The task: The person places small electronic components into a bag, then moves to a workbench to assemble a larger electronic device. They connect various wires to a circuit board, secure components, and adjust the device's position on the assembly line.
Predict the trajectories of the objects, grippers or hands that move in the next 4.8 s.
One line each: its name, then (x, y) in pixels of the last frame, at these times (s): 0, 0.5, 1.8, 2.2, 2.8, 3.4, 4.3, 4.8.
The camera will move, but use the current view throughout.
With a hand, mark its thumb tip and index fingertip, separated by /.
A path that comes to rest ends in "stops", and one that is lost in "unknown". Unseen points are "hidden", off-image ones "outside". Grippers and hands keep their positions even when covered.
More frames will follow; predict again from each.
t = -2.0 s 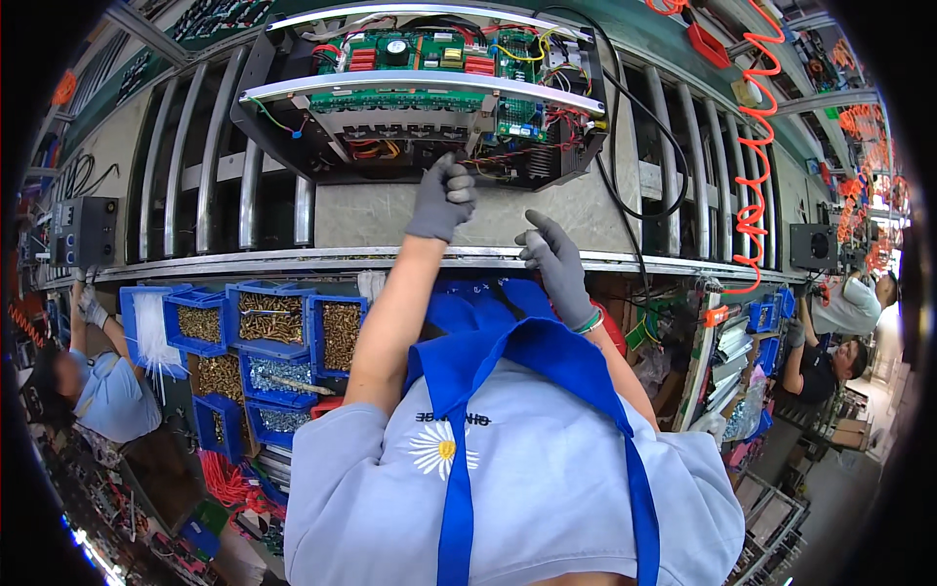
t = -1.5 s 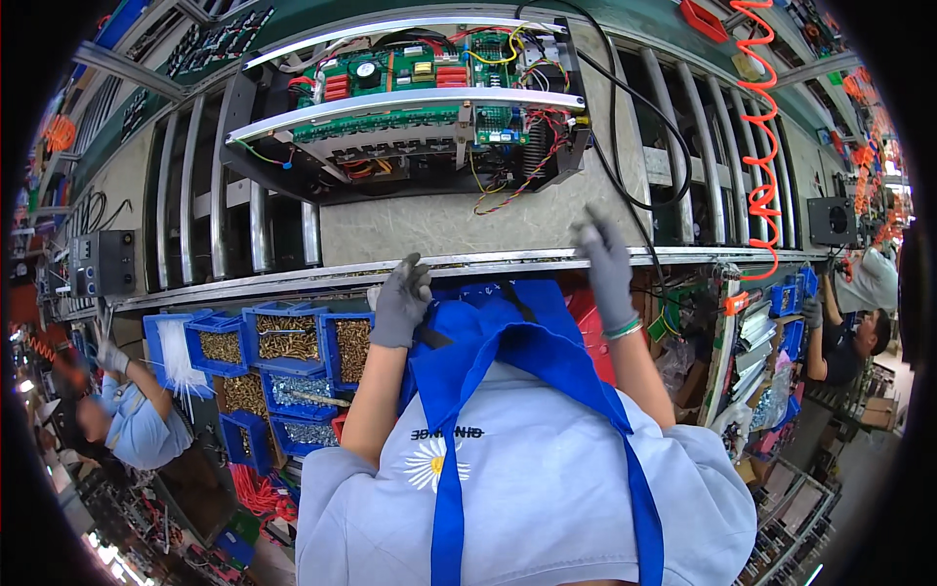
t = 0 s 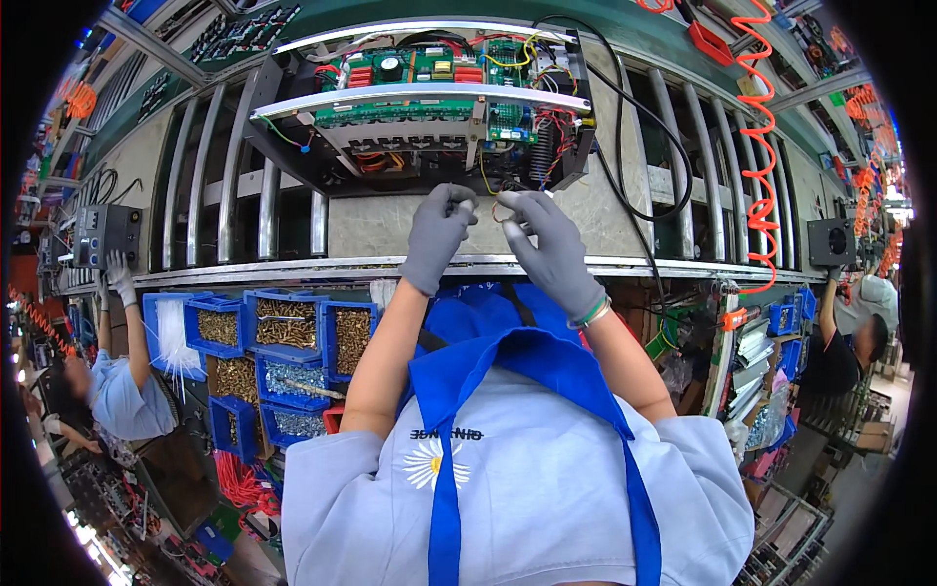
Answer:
thin blue wire with white connector: (516, 175) (525, 181) (516, 182) (516, 159) (510, 164) (506, 162) (472, 188) (512, 171)
left hand: (473, 203)/(473, 199) (494, 174)/(508, 172) (501, 150)/(505, 170) (492, 151)/(519, 173) (486, 177)/(511, 183) (522, 192)/(526, 185) (474, 232)/(475, 230) (501, 124)/(498, 141)
right hand: (516, 227)/(507, 204) (517, 288)/(508, 273) (519, 177)/(514, 157) (530, 157)/(518, 139) (523, 135)/(530, 132) (519, 137)/(530, 136) (510, 218)/(524, 166) (514, 271)/(516, 242)

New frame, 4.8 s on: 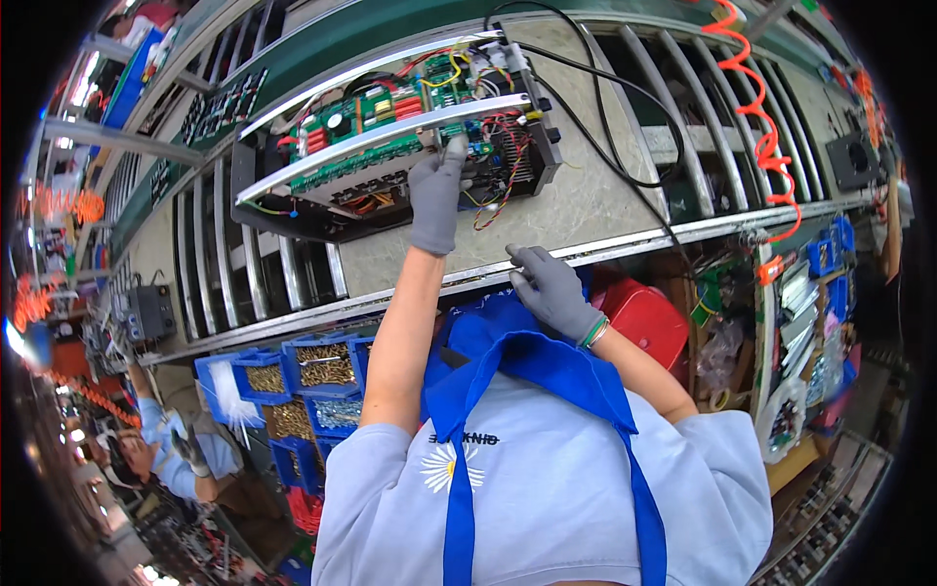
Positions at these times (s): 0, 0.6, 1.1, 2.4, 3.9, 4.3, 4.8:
open black electronic device with green circuit board and two silver rails: (392, 146) (392, 146) (392, 146) (353, 154) (206, 205) stops
thin blue wire with white connector: (471, 195) (471, 195) (450, 168) (465, 195) hidden hidden hidden
black power cord: (651, 110) (651, 110) (651, 110) (651, 110) (651, 110) (480, 59) (395, 145)
left hand: (460, 139)/(467, 154) (473, 162)/(472, 155) (474, 156)/(475, 152) (487, 263)/(487, 257) (479, 236)/(463, 199) (572, 239)/(576, 222) (324, 163)/(325, 159)
right hand: (517, 277)/(512, 248) (526, 281)/(525, 261) (534, 291)/(530, 267) (495, 117)/(478, 88) (573, 269)/(582, 241) (622, 318)/(635, 302) (631, 282)/(641, 266)

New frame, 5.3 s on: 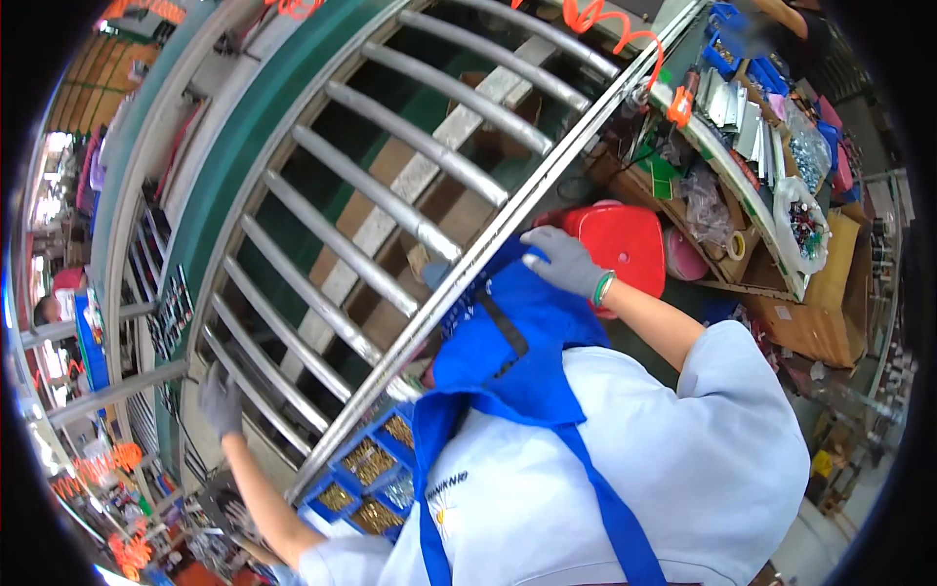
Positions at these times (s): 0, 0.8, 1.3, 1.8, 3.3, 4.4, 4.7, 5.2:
open black electronic device with green circuit board and white posts: outside outside outside outside (391, 183) (397, 171) (398, 169) (394, 161)
left hand: (231, 380)/(216, 366) (478, 179)/(477, 154) outside outside (300, 278)/(245, 286) (289, 287)/(246, 280) (279, 279)/(249, 265) (276, 279)/(253, 269)
right hand: (529, 259)/(528, 240) (570, 237)/(567, 221) (554, 105)/(555, 95) (621, 5)/outside (662, 220)/(669, 234) (637, 203)/(639, 209) (547, 149)/(536, 91) (499, 131)/(483, 95)

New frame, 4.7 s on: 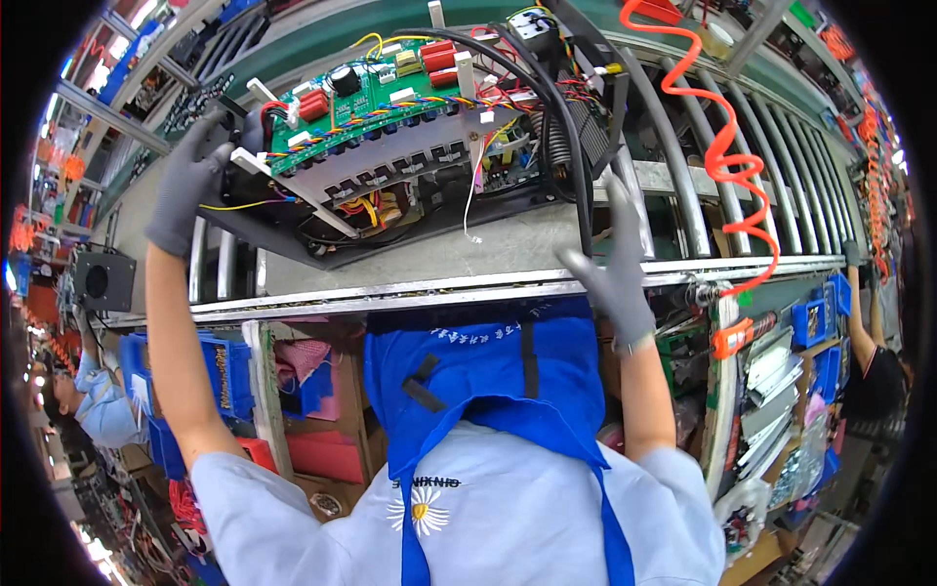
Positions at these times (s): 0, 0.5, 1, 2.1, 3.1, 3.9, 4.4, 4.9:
open black electronic device with green circuit board and white posts: (417, 149) (403, 131) (405, 129) (414, 131) stops
black power cord: (564, 125) (546, 110) (555, 111) (567, 203) (589, 204) outside (495, 7) hidden
left hand: (226, 147)/(221, 114) (230, 146)/(227, 122) (234, 147)/(232, 126) (459, 86)/(469, 33) (559, 193)/(592, 125) outside (472, 2)/outside (474, 25)/(470, 29)
right hand: (563, 255)/(609, 189) (530, 193)/(555, 150) (532, 180)/(518, 164) (677, 100)/(663, 96) (636, 158)/(628, 155) outside (548, 21)/outside (600, 324)/(579, 304)

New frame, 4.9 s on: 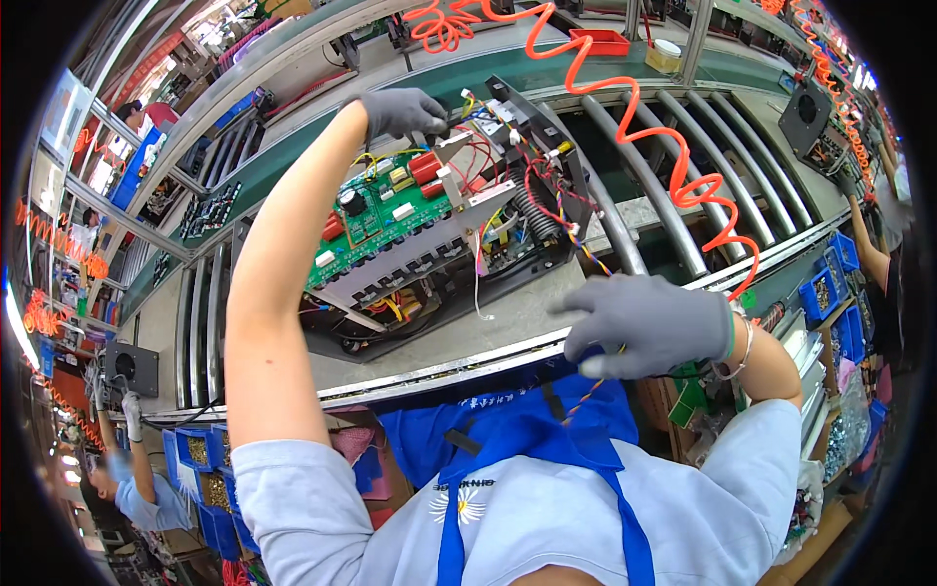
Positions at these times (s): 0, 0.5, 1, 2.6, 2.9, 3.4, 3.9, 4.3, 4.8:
left hand: (449, 124)/(447, 126) (475, 104)/(464, 117) (488, 93)/(470, 112) (230, 296)/(197, 335) (392, 84)/(390, 82) (453, 150)/(452, 147) (260, 160)/(266, 126) (463, 368)/(472, 321) (441, 309)/(428, 287)
right hand: (598, 363)/(578, 351) (504, 125)/(492, 91) (551, 221)/(528, 207) (555, 238)/(557, 217) (555, 249)/(568, 219) (550, 266)/(564, 230) (553, 258)/(562, 228) (538, 315)/(554, 272) (563, 359)/(562, 343)

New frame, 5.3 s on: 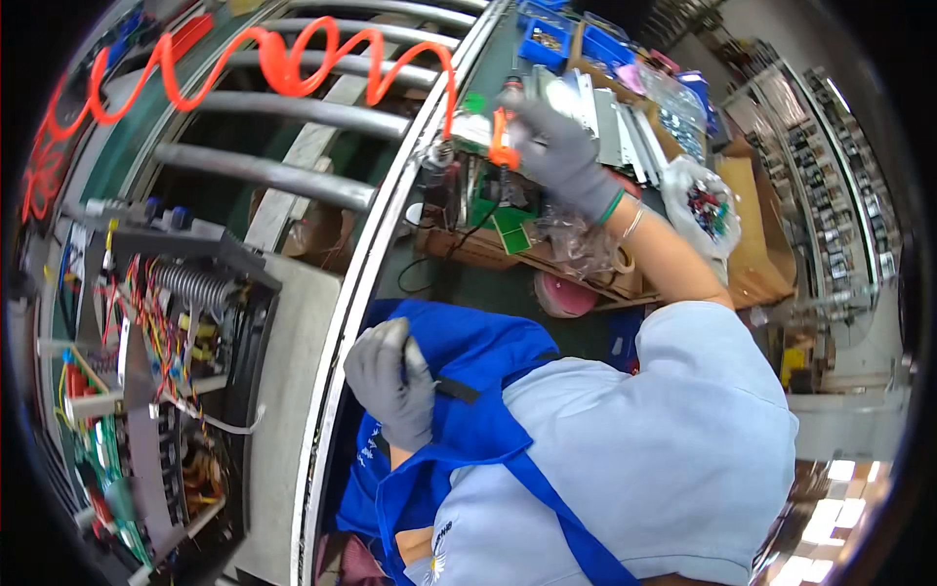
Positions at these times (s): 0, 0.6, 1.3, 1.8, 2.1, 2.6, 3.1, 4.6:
small green circuit board with red and black wires: hidden (698, 213) (714, 213) (736, 148) (679, 66) (289, 392) (294, 383) (255, 346)
left hand: (413, 337)/(403, 323) (394, 341)/(388, 328) (374, 338)/(368, 326) (371, 332)/(365, 318) (412, 317)/(396, 291) (266, 424)/(266, 371) (256, 386)/(266, 363) (265, 354)/(247, 341)
right hand: (512, 133)/(504, 101) (708, 189)/(709, 197) (748, 194)/(746, 199) (779, 132)/(779, 121) (757, 63)/(753, 40) (395, 269)/(357, 270) (279, 319)/(290, 296) (260, 331)/(245, 323)

